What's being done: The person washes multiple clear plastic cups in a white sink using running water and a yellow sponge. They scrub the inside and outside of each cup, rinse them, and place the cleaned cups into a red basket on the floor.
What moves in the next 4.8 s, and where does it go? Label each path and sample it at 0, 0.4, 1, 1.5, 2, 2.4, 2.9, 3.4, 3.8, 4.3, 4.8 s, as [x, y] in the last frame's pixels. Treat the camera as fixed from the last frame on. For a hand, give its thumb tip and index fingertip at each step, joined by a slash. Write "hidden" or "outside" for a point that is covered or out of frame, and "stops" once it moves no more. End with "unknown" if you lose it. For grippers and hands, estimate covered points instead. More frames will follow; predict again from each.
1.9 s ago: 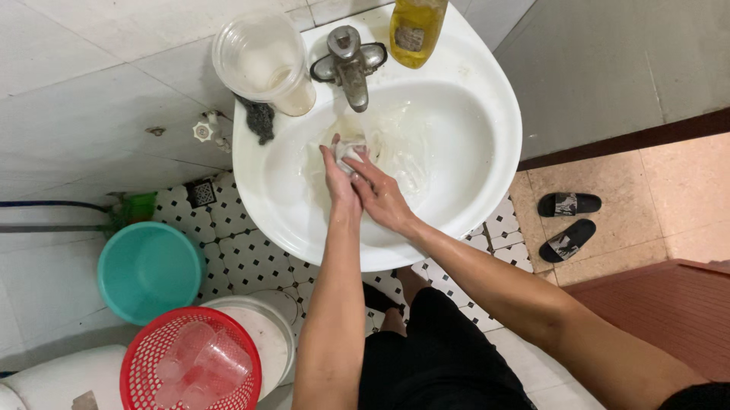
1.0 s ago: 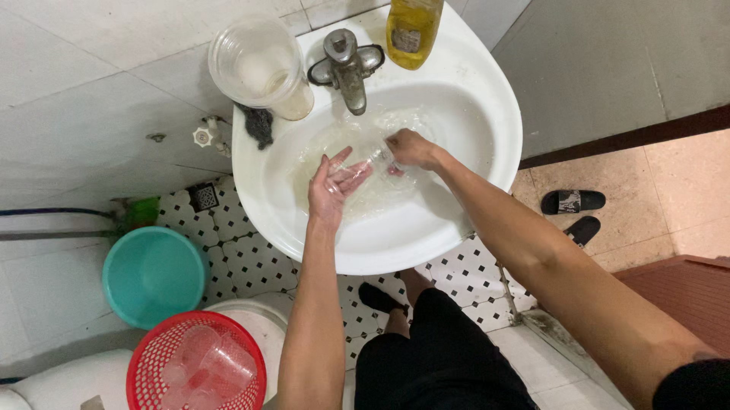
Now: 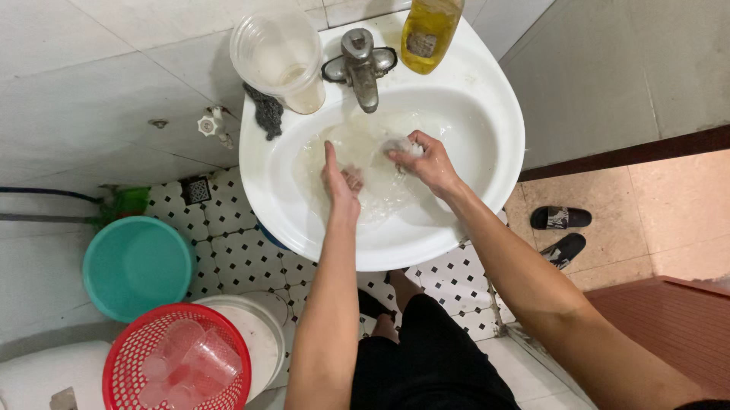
white washing cloth: [403, 148] [415, 154] [380, 133] [389, 162] [382, 152] [387, 149] [350, 174] [351, 176] [343, 162] [346, 168] [343, 171]
clear plastic cup: [357, 169] [356, 141] [370, 156] [317, 142] [343, 169] [349, 170] [356, 168] [352, 166] [340, 154] [343, 162] [344, 163]
left hand: [329, 145]/[342, 155] [381, 152]/[340, 118] [388, 171]/[362, 131] [340, 138]/[294, 126] [322, 145]/[299, 150] [305, 150]/[315, 165] [321, 143]/[346, 141] [320, 144]/[330, 142] [317, 151]/[315, 167] [309, 151]/[325, 144] [312, 144]/[333, 135]
right hand: [389, 155]/[397, 153] [410, 169]/[408, 142] [381, 143]/[376, 125] [389, 166]/[394, 158] [387, 167]/[388, 159] [387, 152]/[391, 149] [357, 172]/[344, 155] [342, 165]/[330, 152] [351, 166]/[328, 165] [349, 169]/[330, 153] [344, 172]/[325, 150]

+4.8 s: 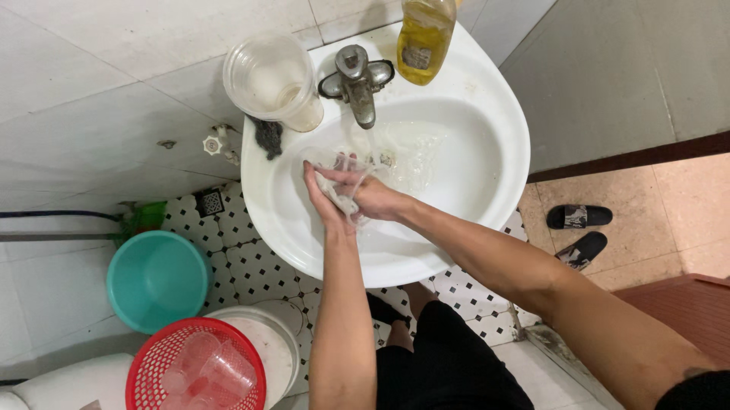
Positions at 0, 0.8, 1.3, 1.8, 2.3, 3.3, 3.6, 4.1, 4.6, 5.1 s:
white washing cloth: [338, 194] [335, 186] [334, 175] [357, 186] [406, 169] [415, 161] stops
clear plastic cup: [340, 182] [350, 185] [352, 183] [346, 174] [351, 163] [357, 172] [355, 173] [340, 175] [374, 155] [347, 176]
left hand: [306, 167]/[328, 155] [311, 158]/[329, 159] [313, 161]/[324, 156] [310, 161]/[332, 175] [340, 161]/[342, 178] [335, 192]/[340, 194] [320, 174]/[342, 185] [348, 207]/[300, 182] [356, 176]/[355, 166] [317, 184]/[307, 193]
right hand: [340, 192]/[321, 170] [345, 191]/[324, 180] [341, 180]/[329, 162] [376, 191]/[349, 178] [422, 181]/[396, 166] [383, 190]/[364, 190] [376, 193]/[364, 184] [366, 130]/[347, 142] [385, 182]/[369, 171] [388, 190]/[372, 178]

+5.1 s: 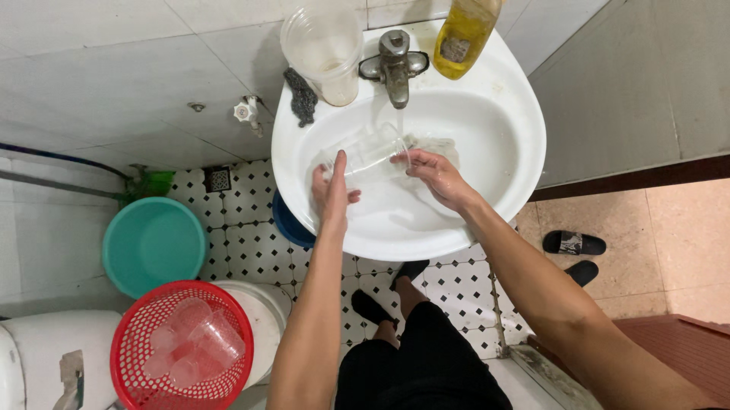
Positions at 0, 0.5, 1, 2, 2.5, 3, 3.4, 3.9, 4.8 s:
clear plastic cup: [367, 156] [340, 139] [290, 153] [213, 307] [214, 322] stops
clear plastic cup: [323, 49] [323, 49] [323, 49] [323, 49] [323, 49] [322, 54] [412, 139] [444, 133] [454, 137]
clear plastic cup: hidden hidden hidden hidden hidden hidden [405, 144] [373, 138] [385, 168]
clear plastic cup: hidden hidden hidden hidden hidden hidden [381, 160] [363, 146] [374, 154]
yellow-stained clear plastic cup: [335, 81] [335, 81] [335, 81] [335, 81] [335, 81] [311, 90] [391, 154] [359, 148] [364, 157]
left hand: [343, 153]/[328, 165] [332, 175]/[280, 134] [284, 213]/[213, 182] [206, 325]/[170, 346] [206, 288]/[169, 291] [323, 146]/[261, 108] [394, 190]/[381, 127] [374, 178]/[343, 132] [394, 186]/[363, 147]
right hand: [409, 169]/[394, 157] [375, 147]/[357, 148] [333, 142]/[309, 153] [213, 276]/[213, 272] [216, 228]/[214, 218] [295, 84]/[304, 82] [425, 124]/[424, 135] [453, 153]/[452, 145] [467, 139]/[457, 134]

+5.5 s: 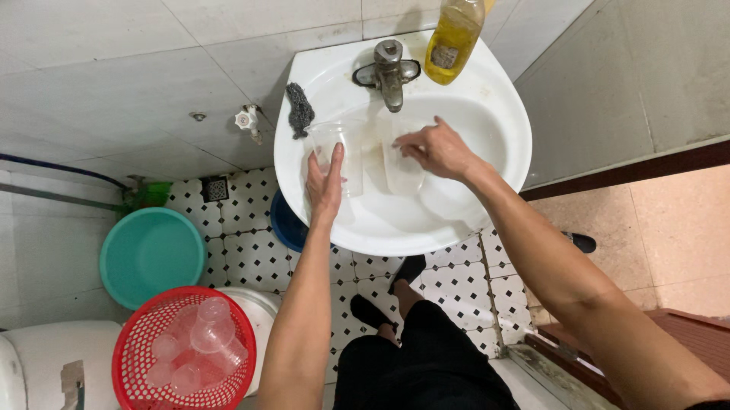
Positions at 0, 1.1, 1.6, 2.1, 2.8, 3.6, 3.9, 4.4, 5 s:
clear plastic cup: [404, 157] [330, 61] stops
clear plastic cup: [338, 157] [316, 160] [384, 91] [375, 83] [328, 51] stops
clear plastic cup: [373, 146] [373, 146] [413, 146] [423, 132] [379, 135] [400, 150] [401, 146] [381, 138] [367, 138]
yellow-stained clear plastic cup: [368, 146] [368, 146] [403, 158] [419, 141] [426, 141] [500, 42] [502, 40] [459, 108] [437, 88]
left hand: [337, 148]/[314, 148] [341, 162]/[297, 160] [408, 122]/[349, 84] [404, 109]/[340, 91] [374, 171]/[342, 143] [393, 180]/[372, 143] [393, 180]/[371, 142] [387, 165]/[353, 149] [369, 150]/[338, 144]
right hand: [406, 151]/[396, 146] [395, 118]/[406, 109] [415, 154]/[409, 145] [418, 147]/[415, 137] [433, 140]/[430, 131] [490, 85]/[486, 67] [490, 82]/[491, 72] [460, 137]/[455, 128] [407, 177]/[402, 158]

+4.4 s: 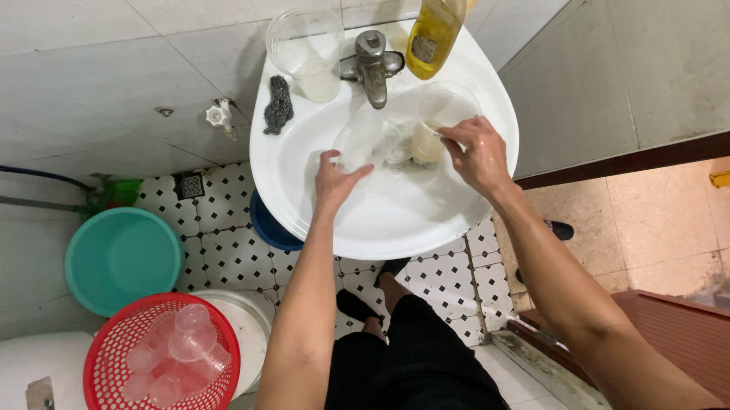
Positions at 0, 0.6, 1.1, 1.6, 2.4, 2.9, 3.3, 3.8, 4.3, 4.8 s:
white washing cloth: [405, 153] [399, 143] [382, 161] [361, 168] [358, 179] [346, 173] [352, 180] [354, 185] [371, 210] [406, 194]
clear plastic cup: [362, 142] [346, 145] [350, 157] [366, 161] [367, 165] [356, 165] [345, 158] [333, 161] [339, 156] [349, 161]
yellow-stained clear plastic cup: [440, 125] [414, 108] stops
left hand: [370, 168]/[334, 150] [349, 154]/[318, 147] [320, 148]/[329, 155] [333, 131]/[349, 138] [335, 139]/[350, 144] [323, 132]/[340, 144] [337, 147]/[351, 152] [331, 151]/[352, 159] [355, 155]/[312, 160] [351, 180]/[380, 197]
right hand: [445, 140]/[438, 131] [391, 178]/[385, 158] [385, 139]/[374, 145] [358, 168]/[353, 147] [353, 174]/[334, 161] [341, 170]/[327, 153] [342, 165]/[329, 154] [342, 180]/[328, 167] [365, 204]/[350, 194] [391, 176]/[390, 175]

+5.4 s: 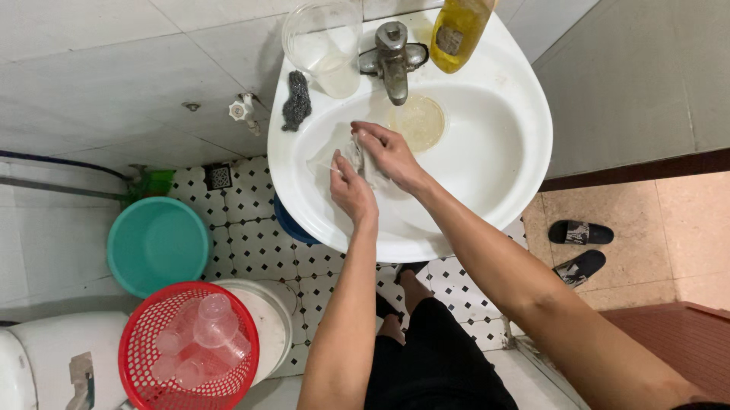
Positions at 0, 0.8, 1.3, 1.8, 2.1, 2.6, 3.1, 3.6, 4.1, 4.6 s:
white washing cloth: [370, 159] [385, 143] [393, 134] [375, 157] [392, 129] [370, 148] [396, 155] [400, 151] [415, 176] [415, 176]
clear plastic cup: [342, 163] [360, 156] [359, 146] [344, 154] [346, 160] [362, 161] [382, 197] [371, 160] [376, 135] [392, 136]
left hand: [346, 158]/[341, 149] [363, 133]/[390, 128] [331, 143]/[361, 136] [362, 135]/[361, 116] [392, 181]/[395, 139] [370, 193]/[384, 171] [361, 154]/[371, 164] [348, 147]/[361, 157] [347, 115]/[345, 113] [397, 155]/[399, 136]
right hand: [362, 138]/[355, 127] [376, 149]/[366, 134] [393, 108]/[383, 113] [384, 152]/[388, 147] [376, 103]/[382, 106] [358, 139]/[349, 129] [397, 133]/[386, 139] [391, 147]/[387, 131] [410, 150]/[413, 153] [424, 126]/[422, 116]

